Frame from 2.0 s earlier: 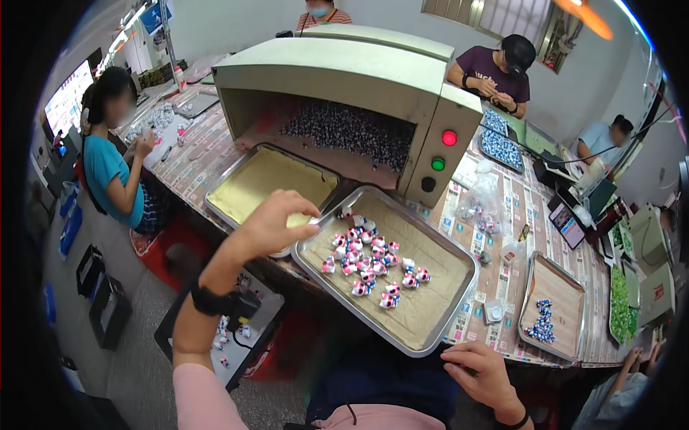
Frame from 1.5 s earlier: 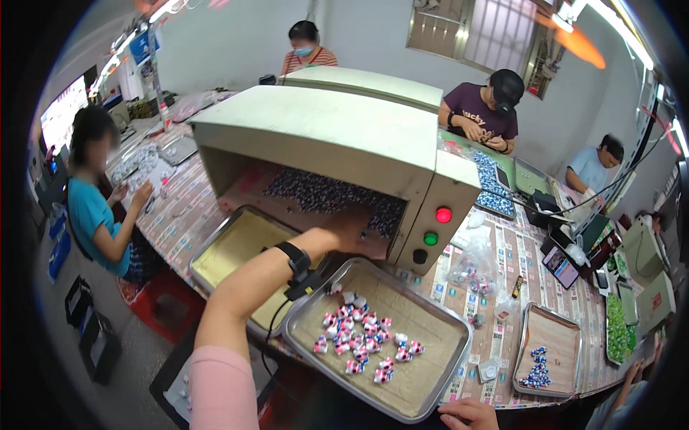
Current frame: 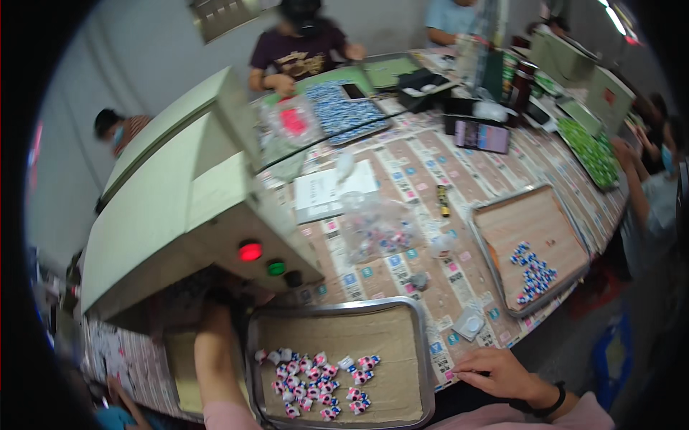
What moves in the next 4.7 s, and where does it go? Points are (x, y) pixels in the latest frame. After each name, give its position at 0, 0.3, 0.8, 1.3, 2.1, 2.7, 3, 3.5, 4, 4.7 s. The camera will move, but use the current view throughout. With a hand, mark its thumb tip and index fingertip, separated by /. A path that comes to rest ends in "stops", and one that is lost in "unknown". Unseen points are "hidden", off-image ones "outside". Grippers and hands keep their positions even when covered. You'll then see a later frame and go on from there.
metal tray with yellow liner: (187, 371) (187, 371) (187, 371) (187, 371) (187, 371) (187, 371) (187, 371) (206, 377) hidden hidden
left hand: (244, 275)/(235, 253) (241, 265)/(231, 246) (222, 251)/(211, 238) (222, 254)/(207, 240) (197, 262)/(190, 249) (238, 406)/(232, 388) outside outside/(228, 425) (219, 322)/(217, 322) (191, 401)/(198, 389)
right hand: (459, 378)/(456, 372) (477, 374)/(472, 368) (480, 383)/(474, 377) (488, 387)/(484, 381) (524, 326)/(524, 319) (563, 268)/(552, 263) (565, 268)/(554, 264) (565, 279)/(561, 273) (550, 300)/(547, 301) (552, 312)/(543, 308)

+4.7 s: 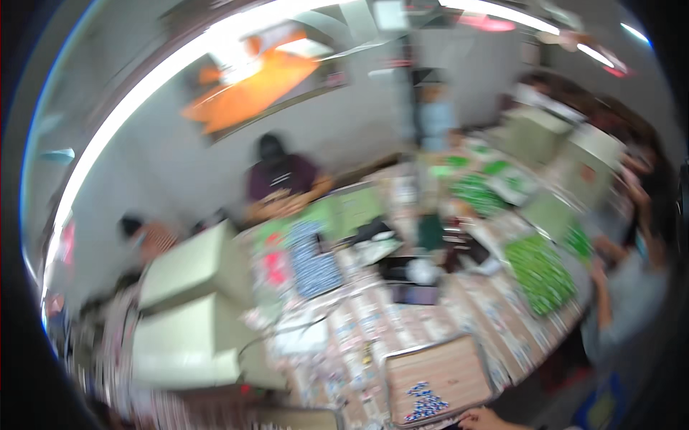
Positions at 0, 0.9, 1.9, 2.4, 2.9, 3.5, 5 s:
right hand: (460, 426)/(457, 421) (457, 425)/(451, 425) outside unknown

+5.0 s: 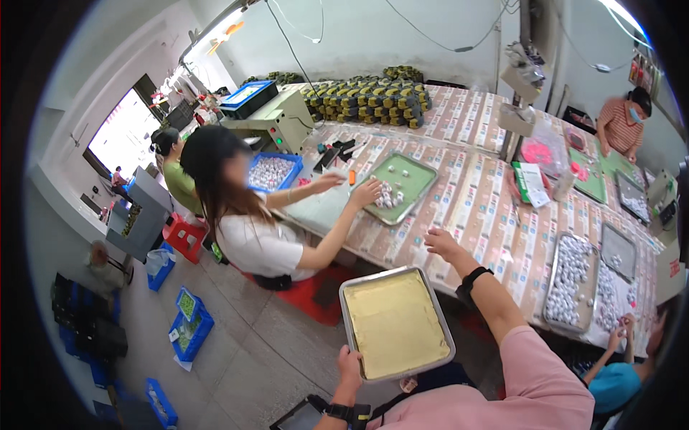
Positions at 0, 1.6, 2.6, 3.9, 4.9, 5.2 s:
metal tray with yellow liner: (396, 324) (393, 208) hidden hidden hidden hidden
green-lined tray of white toy heads: (398, 187) (486, 289) hidden hidden hidden hidden
left hand: (361, 355)/(357, 354) (358, 218)/(354, 208) outside unknown
right hand: (423, 236)/(425, 231) (458, 354)/(461, 346) outside unknown

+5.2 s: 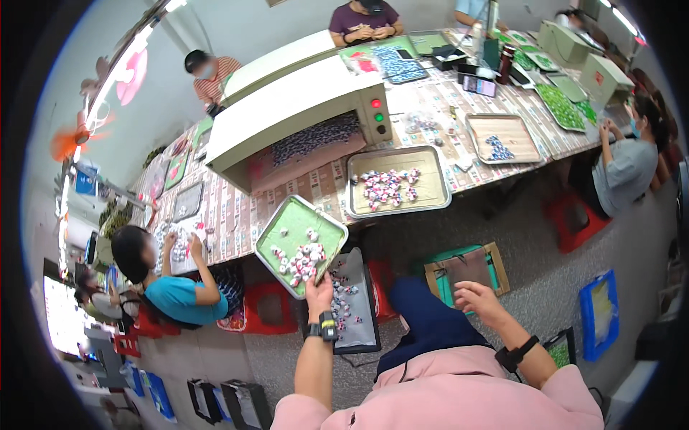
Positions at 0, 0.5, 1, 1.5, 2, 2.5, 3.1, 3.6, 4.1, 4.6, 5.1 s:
green-lined tray of white toy heads: (301, 245) (301, 225) (304, 215) (312, 207) (313, 204) (313, 204) (313, 204) (295, 221) (311, 210) (319, 198) (319, 198)
green stool with wooden frame seat: (465, 274) (465, 274) (476, 271) (487, 268) (497, 265) hidden hidden hidden hidden hidden hidden
left hand: (311, 275)/(313, 269) (320, 249)/(321, 244) (321, 250)/(325, 251) (316, 239)/(324, 243) (389, 324)/(393, 327) (406, 301)/(407, 304) (391, 249)/(391, 252) (292, 247)/(275, 250) (316, 246)/(300, 235) (328, 207)/(326, 194) (315, 210)/(313, 197)
right hand: (461, 291)/(456, 286) (477, 239)/(473, 239) (453, 215)/(450, 220) (465, 216)/(456, 217) (500, 261)/(489, 274) (484, 227)/(474, 240) (487, 237)/(478, 246) (496, 231)/(491, 238) (500, 224)/(498, 230) (484, 214)/(480, 210) (511, 163)/(511, 158)

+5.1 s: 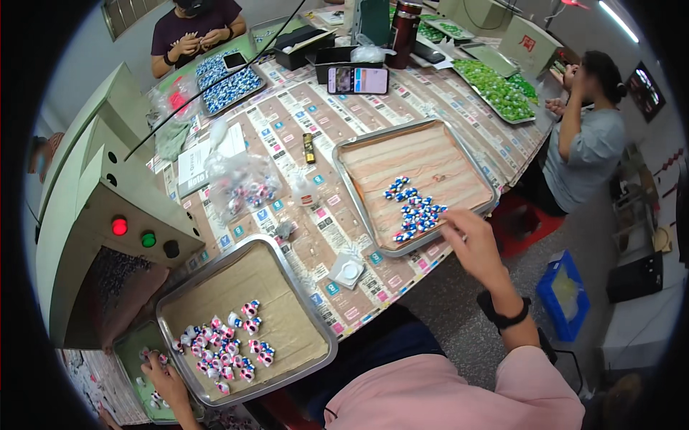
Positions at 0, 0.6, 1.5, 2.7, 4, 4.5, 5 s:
handful of white and pink toy heads: (152, 358) (147, 366) (206, 364) (325, 351) (320, 344) (278, 341) (255, 354)
small blue and white toy body: hidden (429, 212) (378, 268) (357, 266) (340, 331) (293, 332) (270, 323)
left hand: (166, 370)/(154, 354) (147, 367)/(139, 359) (179, 359)/(182, 333) (315, 332)/(329, 316) (331, 337)/(334, 325) (293, 337)/(283, 328) (262, 345)/(254, 331)
right hand: (444, 232)/(443, 221) (434, 218)/(431, 208) (381, 278)/(375, 266) (363, 267)/(357, 262) (348, 335)/(340, 326) (324, 217)/(321, 182) (309, 204)/(312, 193)

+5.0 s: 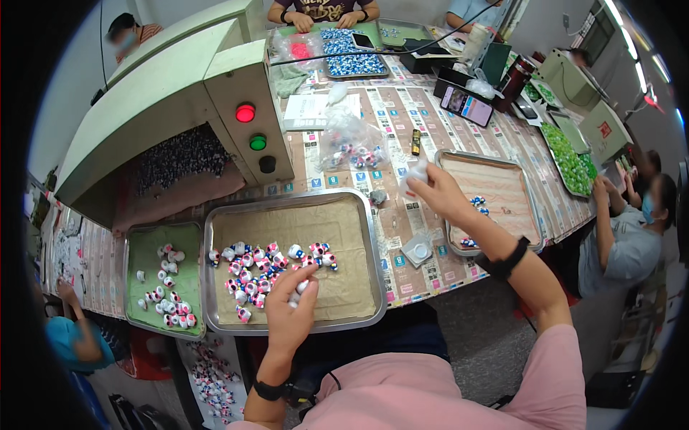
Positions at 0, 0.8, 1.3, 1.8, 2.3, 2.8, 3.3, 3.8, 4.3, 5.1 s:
handful of white and pink toy heads: (299, 292) (350, 337) (348, 334) (342, 327) (339, 327) (334, 330) (325, 332) (362, 324) (367, 317) (373, 322)
small blue and white toy body: hidden hidden hidden hidden hidden hidden hidden (470, 237) (460, 256) (435, 256)
small translucent glue bottle: (416, 178) (449, 269) (451, 263) (447, 258) (452, 257) (432, 210) (412, 171) stops
left hand: (316, 285)/(315, 269) (349, 318)/(368, 315) (344, 313)/(362, 313) (330, 304)/(344, 300) (328, 303)/(339, 297) (323, 315)/(333, 298) (313, 317)/(325, 299) (353, 310)/(368, 294) (356, 294)/(375, 288) (365, 305)/(379, 293)
right hand: (409, 185)/(411, 178) (445, 278)/(451, 257) (449, 270)/(453, 253) (451, 269)/(450, 252) (449, 269)/(453, 246) (426, 220)/(428, 201) (430, 179)/(437, 158) (476, 243)/(471, 236) (462, 258)/(457, 250) (438, 261)/(437, 252)

